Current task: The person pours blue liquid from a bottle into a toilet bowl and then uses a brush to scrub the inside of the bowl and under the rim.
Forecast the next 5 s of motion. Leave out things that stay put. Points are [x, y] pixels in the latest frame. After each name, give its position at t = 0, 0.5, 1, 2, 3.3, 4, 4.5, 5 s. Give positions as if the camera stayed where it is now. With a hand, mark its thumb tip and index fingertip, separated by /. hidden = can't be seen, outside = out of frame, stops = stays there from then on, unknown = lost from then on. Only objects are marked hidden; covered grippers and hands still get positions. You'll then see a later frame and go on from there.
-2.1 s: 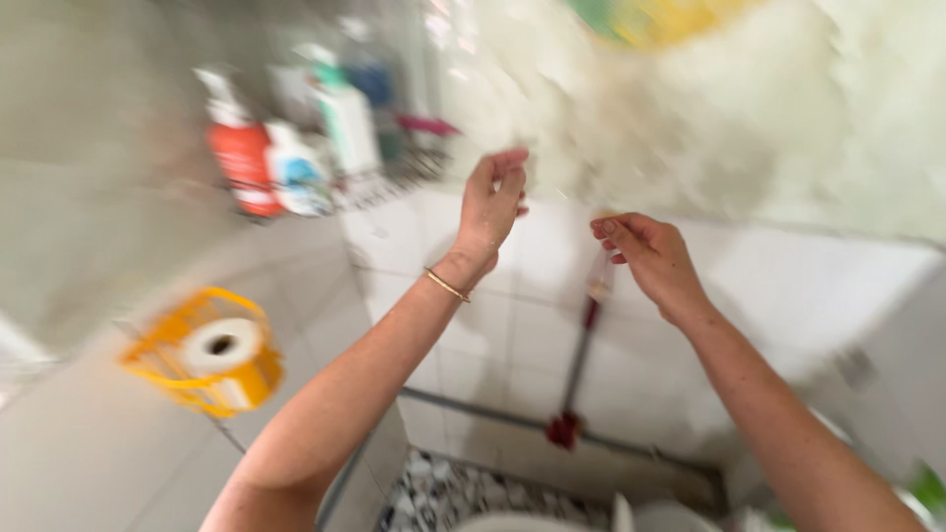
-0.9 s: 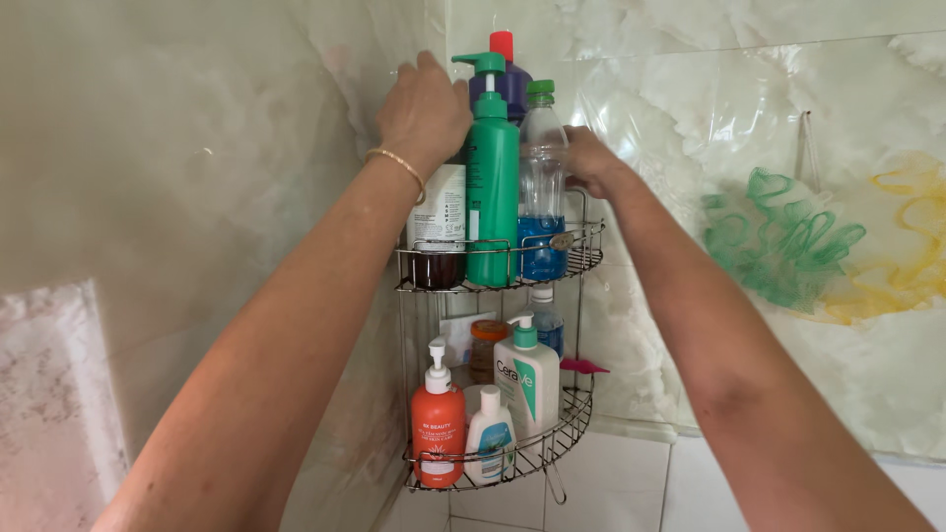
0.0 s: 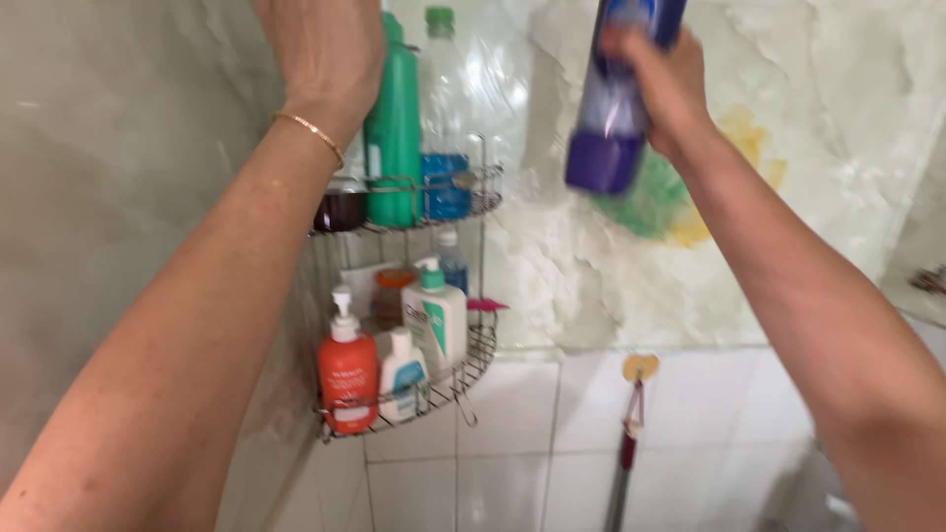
purple toilet cleaner bottle: [625, 71] outside outside outside outside outside outside outside
red bottle cap: [585, 179] [858, 388] outside outside outside outside outside outside
right hand: [612, 47]/[619, 39] outside/[811, 471] outside outside outside outside outside outside

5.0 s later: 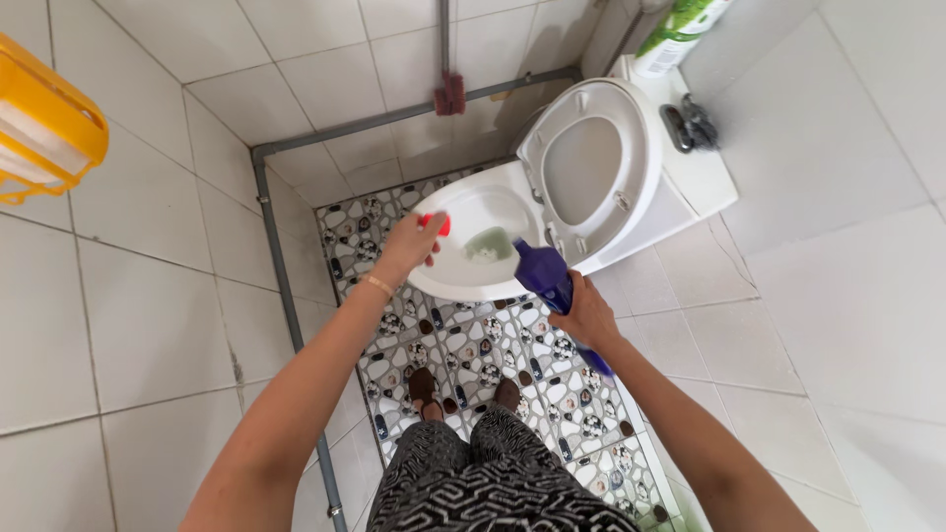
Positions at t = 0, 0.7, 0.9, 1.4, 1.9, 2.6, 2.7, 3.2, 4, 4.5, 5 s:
purple toilet cleaner bottle: [560, 300] [495, 245] [521, 273] [556, 269] [562, 252] [514, 218] [515, 213] [550, 277] [512, 310] [543, 237] [606, 295]
red bottle cap: [438, 225] [390, 290] [405, 287] [421, 284] [422, 289] [431, 266] [440, 215] [437, 246] [403, 339] [476, 222] [554, 265]
left hand: [443, 216]/[433, 229] [393, 283]/[393, 294] [407, 282]/[406, 293] [425, 279]/[422, 289] [424, 286]/[422, 292] [434, 263]/[425, 262] [446, 216]/[434, 214] [440, 246]/[437, 243] [405, 336]/[403, 338] [476, 224]/[472, 218] [564, 275]/[548, 239]
right hand: [551, 317]/[572, 270] [485, 256]/[501, 232] [520, 288]/[521, 277] [541, 278]/[559, 256] [547, 256]/[574, 235] [505, 238]/[526, 202] [507, 234]/[528, 195] [538, 298]/[551, 264] [505, 321]/[522, 299] [537, 260]/[554, 221] [593, 315]/[608, 271]

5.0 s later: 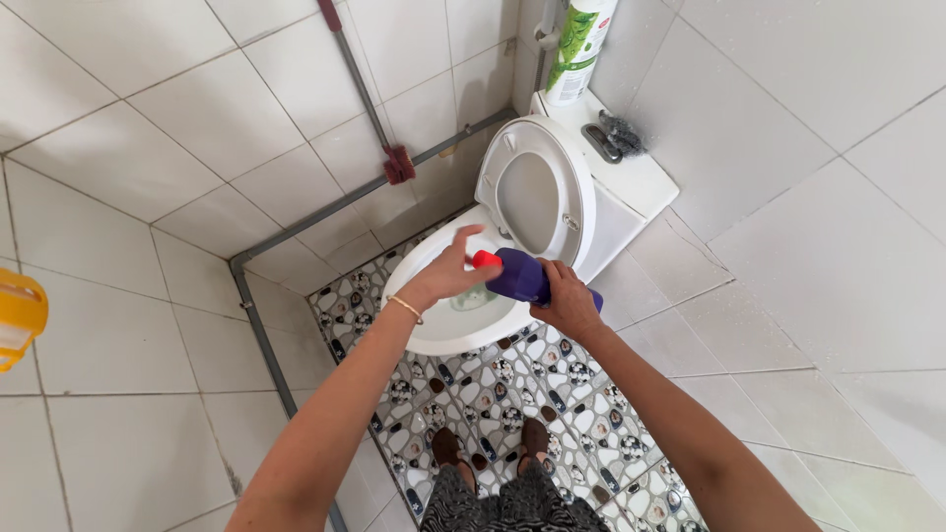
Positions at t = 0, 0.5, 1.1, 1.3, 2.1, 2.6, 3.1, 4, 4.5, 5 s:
purple toilet cleaner bottle: [541, 284] [558, 286] [527, 172] [399, 27] outside outside outside hidden hidden hidden
red bottle cap: [486, 263] [510, 274] [498, 102] outside outside outside outside hidden hidden hidden
long-handled red toilet brush: [359, 81] [359, 81] [359, 81] [359, 81] [359, 81] [359, 81] [359, 81] [326, 12] outside outside
left hand: [495, 268]/[477, 241] [511, 285]/[504, 257] [485, 166]/[460, 95] [404, 30]/outside outside outside outside outside outside outside
right hand: [534, 306]/[537, 261] [556, 308]/[555, 263] [515, 191]/[518, 138] [402, 66]/outside outside outside outside outside [504, 160]/[507, 156] [419, 50]/[410, 84]

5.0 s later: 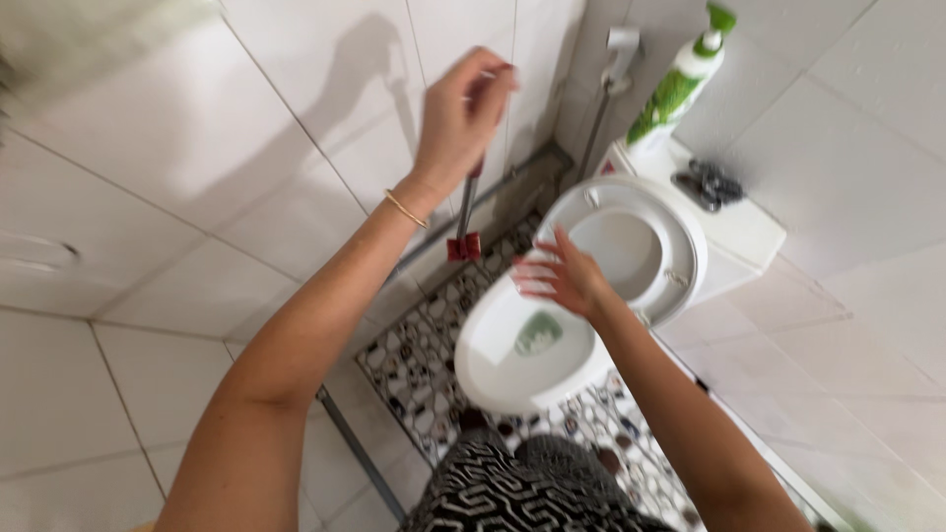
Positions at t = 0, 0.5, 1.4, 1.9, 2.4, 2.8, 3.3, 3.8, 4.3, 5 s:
long-handled red toilet brush: [470, 189] [554, 358] [553, 409] [576, 408] [540, 420] [546, 400] [524, 392] [517, 397] [544, 372] [537, 361]
left hand: [513, 77]/[510, 88] [511, 326]/[509, 314] [496, 498]/[494, 484] [486, 497]/[487, 485] [489, 504]/[490, 492] [489, 513]/[489, 502] [494, 522]/[494, 508] [495, 521]/[496, 510] [496, 531]/[498, 520] [500, 516]/[501, 506]
right hand: [562, 227]/[536, 244] [576, 382]/[574, 387] [599, 446]/[586, 423] [591, 449]/[585, 428] [574, 463]/[570, 442] [563, 442]/[562, 424] [525, 425]/[522, 425] [532, 440]/[527, 432] [544, 392]/[535, 397] [539, 387]/[537, 396]

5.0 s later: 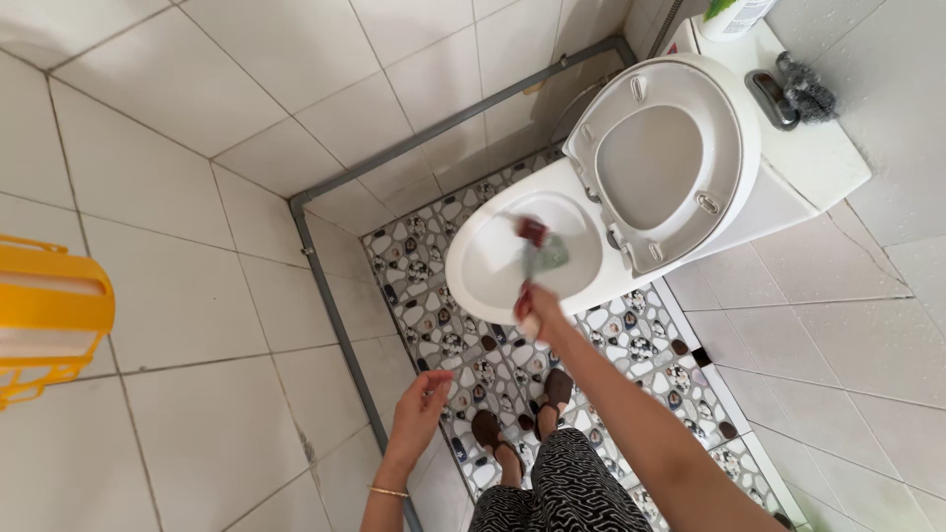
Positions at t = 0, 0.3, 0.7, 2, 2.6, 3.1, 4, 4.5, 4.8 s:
long-handled red toilet brush: [529, 269] [535, 279] [515, 332] [600, 303] [533, 317] [590, 316] [535, 329] [592, 315] [582, 321]
right hand: [524, 292]/[519, 299] [525, 298]/[522, 301] [514, 363]/[516, 358] [624, 312]/[615, 311] [568, 315]/[574, 326] [604, 331]/[604, 333] [568, 367]/[559, 352] [593, 354]/[591, 333] [590, 353]/[588, 331]

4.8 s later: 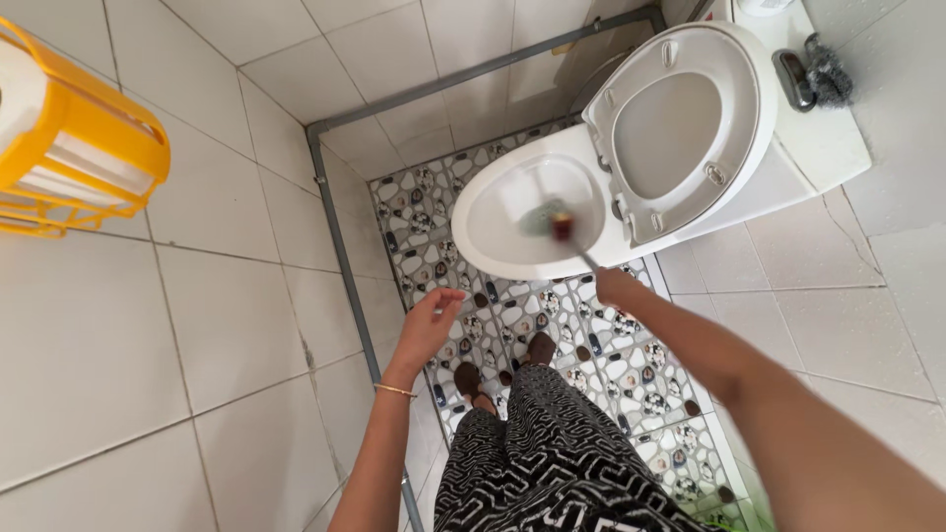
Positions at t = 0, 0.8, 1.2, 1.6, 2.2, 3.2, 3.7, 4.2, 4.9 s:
long-handled red toilet brush: [590, 263] [578, 281] [558, 286] [569, 279] [577, 231] [594, 183] [584, 152] [602, 177] [646, 283]
left hand: [456, 301]/[459, 294] [471, 291]/[474, 286] [473, 289]/[476, 284] [467, 285]/[470, 280] [454, 297]/[457, 290] [449, 296]/[451, 291] [464, 293]/[467, 287] [463, 292]/[466, 286] [501, 292]/[504, 287]
right hand: [594, 294]/[595, 274] [581, 310]/[575, 290] [579, 315]/[573, 291] [608, 303]/[593, 281] [598, 254]/[599, 253] [620, 175]/[621, 174] [647, 173]/[623, 153] [628, 186]/[629, 184] [717, 343]/[703, 311]

